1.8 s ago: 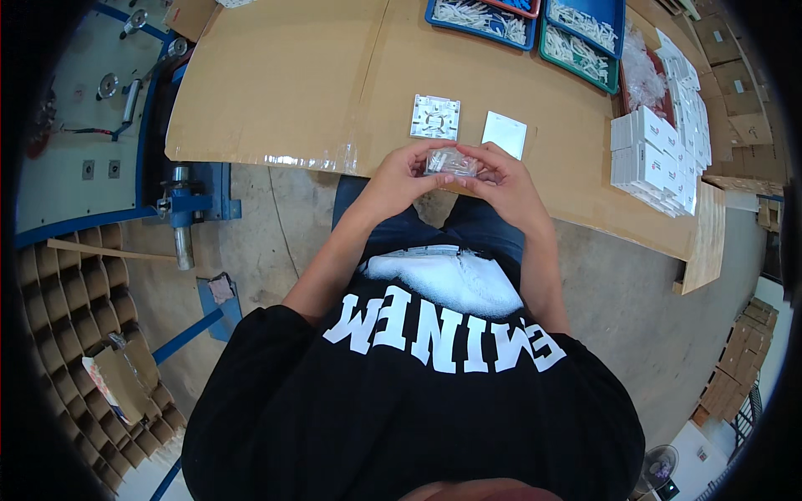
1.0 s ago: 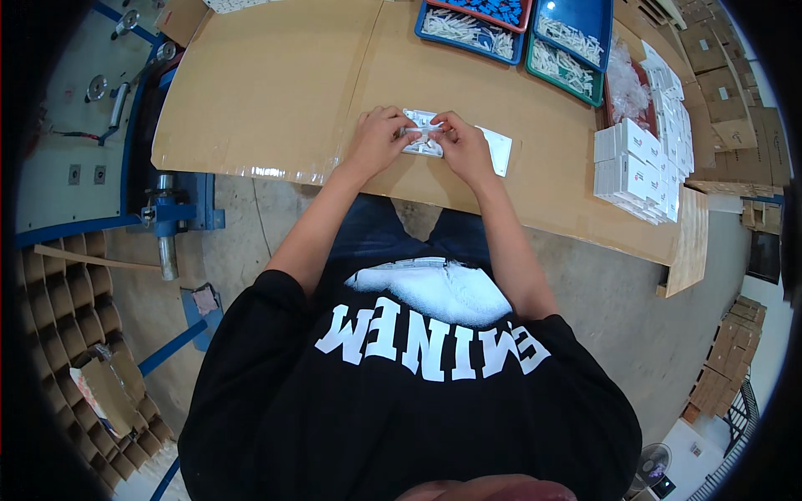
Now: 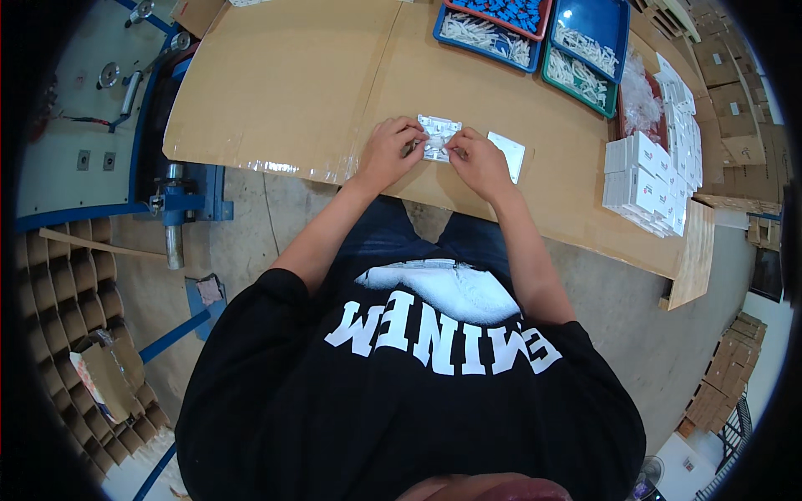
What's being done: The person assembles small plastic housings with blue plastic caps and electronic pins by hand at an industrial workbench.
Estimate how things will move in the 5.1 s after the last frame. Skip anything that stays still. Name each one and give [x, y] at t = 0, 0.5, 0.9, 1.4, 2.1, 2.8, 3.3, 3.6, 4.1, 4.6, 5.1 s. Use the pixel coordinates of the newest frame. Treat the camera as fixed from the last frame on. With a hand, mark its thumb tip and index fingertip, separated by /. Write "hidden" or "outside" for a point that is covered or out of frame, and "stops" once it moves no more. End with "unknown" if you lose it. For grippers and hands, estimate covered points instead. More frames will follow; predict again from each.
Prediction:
small blue plastic cap: hidden hidden hidden hidden hidden hidden outside outside [529, 69] [511, 101] [449, 115]
left hand: [422, 146]/[422, 139] [423, 162]/[419, 147] [424, 166]/[420, 149] [425, 171]/[424, 150] [427, 174]/[418, 120] [429, 177]/[417, 127] [429, 175]/[417, 123] [429, 172]/[418, 120] stops
right hand: [451, 154]/[450, 151] [452, 159]/[451, 154] [456, 159]/[454, 156] [455, 167]/[454, 163] [498, 48]/[497, 43] outside outside [573, 9]/[580, 5] [530, 83]/[529, 55] [540, 102]/[507, 81] [445, 125]/[454, 111]

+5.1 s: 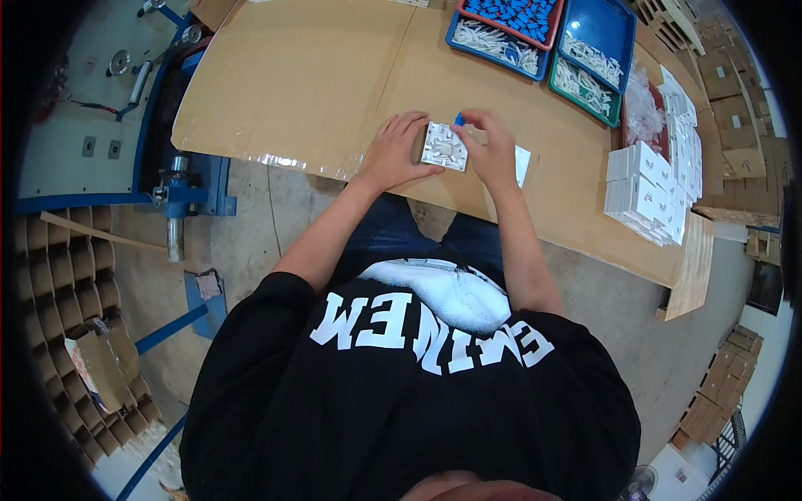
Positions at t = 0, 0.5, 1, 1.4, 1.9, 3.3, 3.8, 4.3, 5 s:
clear plastic insert: [445, 148] [445, 148] [445, 148] [445, 148] [427, 148] hidden hidden hidden hidden
white square housing base: [445, 147] [445, 147] [445, 147] [445, 147] [429, 151] [444, 171] [445, 172] [447, 178] [467, 163]
white square housing lid with logo: [520, 164] [520, 164] [520, 164] [502, 161] [537, 171] [462, 178] [462, 179] [460, 182] [470, 170]
small blue plastic cap: [460, 119] [436, 131] [434, 129] [433, 128] [446, 138] hidden hidden hidden hidden
left hand: [439, 168]/[427, 117] [442, 169]/[429, 120] [439, 170]/[428, 121] [437, 168]/[427, 120] [403, 135]/[442, 126] [432, 143]/[468, 155] [431, 147]/[466, 156] [433, 149]/[468, 151] [451, 166]/[454, 144]
right hand: [456, 129]/[465, 116] [435, 137]/[438, 127] [439, 145]/[441, 131] [500, 175]/[528, 174] [545, 162]/[544, 153] [442, 208]/[452, 166] unknown

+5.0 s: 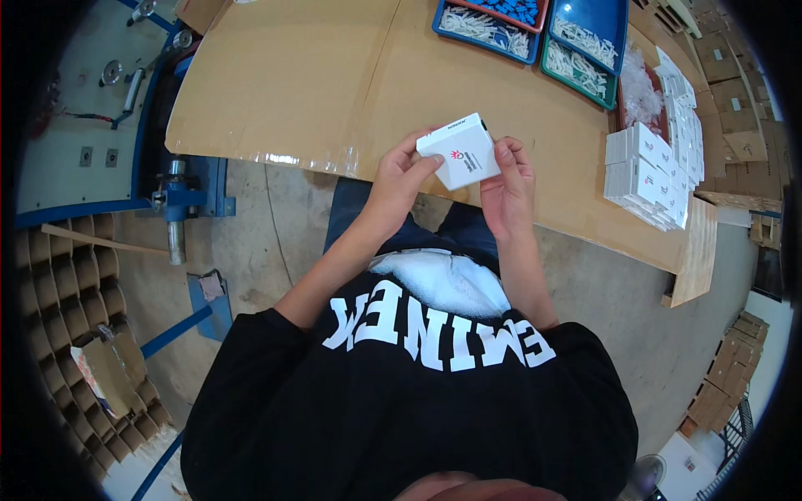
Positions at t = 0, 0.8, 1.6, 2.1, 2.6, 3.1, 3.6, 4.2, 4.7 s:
white square housing base: [456, 148] [467, 170] [458, 164] [466, 148] [445, 61] outside outside outside hidden
white square housing lid with logo: [459, 154] [467, 183] [458, 175] [470, 151] [443, 60] outside outside outside hidden
left hand: [439, 151]/[442, 129] [452, 191]/[460, 157] [445, 179]/[447, 155] [455, 165]/[458, 135] [291, 99]/[284, 107] [290, 107]/[281, 87] [292, 108]/[282, 91] [291, 107]/[284, 89] [284, 98]/[279, 80]
right hand: [502, 147]/[498, 134] [472, 194]/[483, 158] [465, 180]/[471, 159] [444, 167]/[482, 125] [454, 57]/[450, 61] outside outside outside [434, 150]/[430, 142]

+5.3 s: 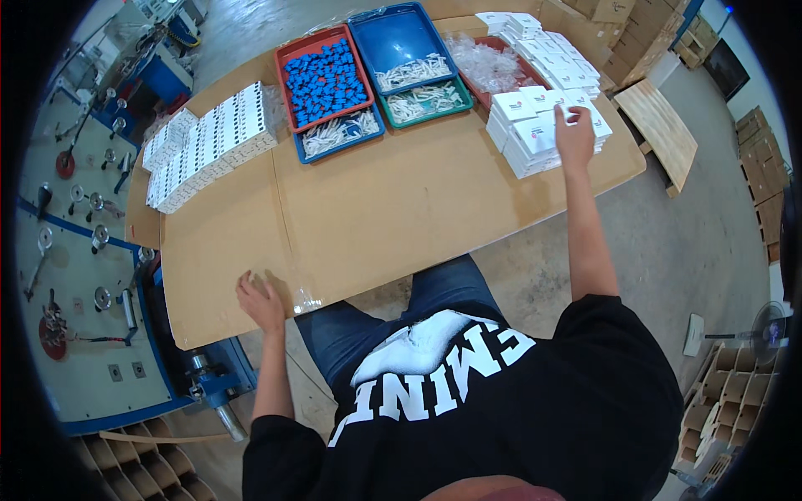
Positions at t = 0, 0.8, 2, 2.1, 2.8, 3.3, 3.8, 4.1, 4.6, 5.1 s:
white square housing with logo lid: [589, 123] [595, 140] [492, 143] [490, 147] [422, 184] [381, 219] [372, 232] [360, 236] [361, 238] [359, 243]
left hand: [263, 282]/[248, 272] [286, 285]/[275, 279] [389, 239]/[379, 212] [392, 240]/[384, 213] [421, 208]/[399, 163] [369, 207]/[373, 199] [368, 222]/[391, 217] [355, 225]/[374, 216] [358, 230]/[370, 216] [356, 236]/[363, 218]
right hand: [556, 111]/[567, 114] [597, 154]/[595, 151] [506, 139]/[487, 117] [504, 141]/[484, 118] [442, 177]/[419, 171] [400, 226]/[396, 188] [382, 259]/[378, 206] [376, 257]/[364, 212] [382, 258]/[366, 217] [380, 257]/[362, 222]

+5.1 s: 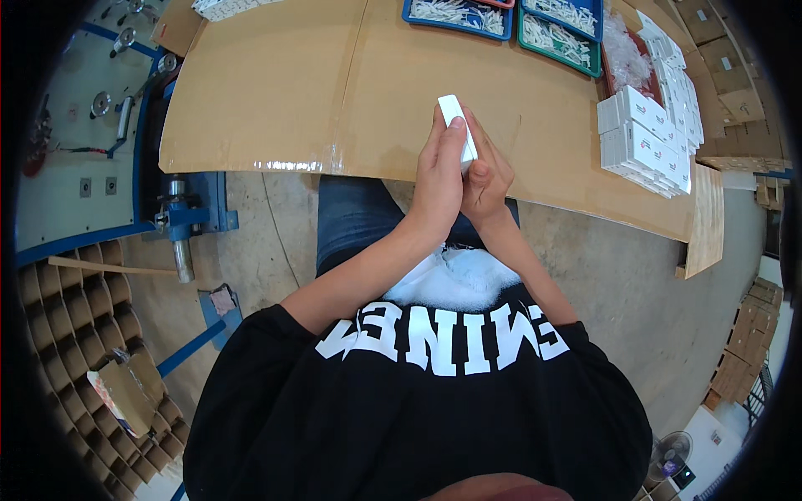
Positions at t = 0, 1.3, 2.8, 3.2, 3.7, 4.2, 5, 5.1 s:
white square housing with logo lid: [457, 130] [439, 124] [444, 142] [432, 149] [437, 159] [436, 163] [433, 148] [429, 148]
left hand: [455, 121]/[462, 107] [439, 129]/[420, 84] [472, 180]/[433, 88] [450, 171]/[431, 104] [449, 189]/[437, 116] [440, 189]/[436, 120] [450, 186]/[431, 100] [437, 176]/[427, 106]
right hand: [478, 160]/[468, 110] [460, 156]/[451, 118] [448, 127]/[432, 115] [444, 139]/[422, 118] [459, 145]/[423, 152] [457, 150]/[421, 160] [437, 134]/[423, 119] [440, 141]/[419, 128]

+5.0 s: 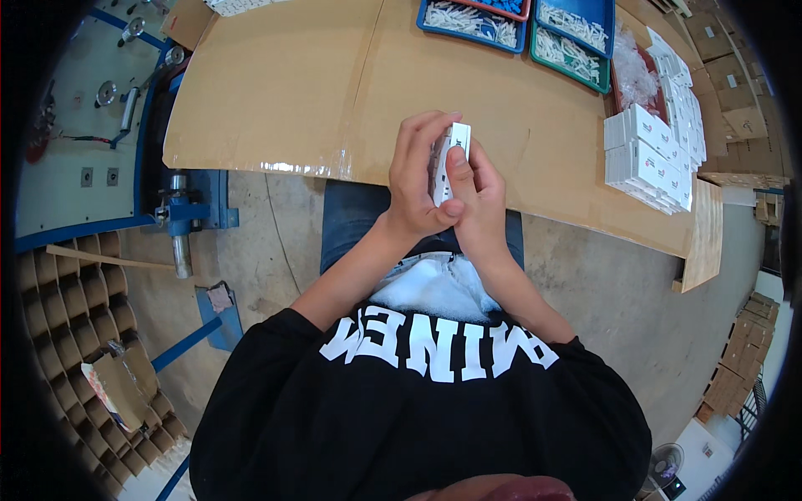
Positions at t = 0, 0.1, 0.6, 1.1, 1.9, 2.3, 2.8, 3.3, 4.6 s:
white square housing with logo lid: [449, 163] [445, 163] [451, 173] [437, 136] [465, 163] [464, 165] [481, 146] [451, 155] [441, 155]
left hand: [466, 203]/[449, 116] [454, 192]/[445, 121] [450, 196]/[448, 128] [410, 126]/[440, 96] [440, 132]/[480, 139] [441, 136]/[476, 143] [483, 159]/[474, 125] [418, 121]/[467, 132] [427, 136]/[454, 146]
right hand: [453, 149]/[438, 133] [456, 156]/[434, 142] [477, 161]/[437, 164] [463, 169]/[477, 125] [454, 207]/[471, 130] [463, 207]/[470, 132] [518, 164]/[483, 117] [468, 187]/[466, 128] [456, 178]/[454, 143]

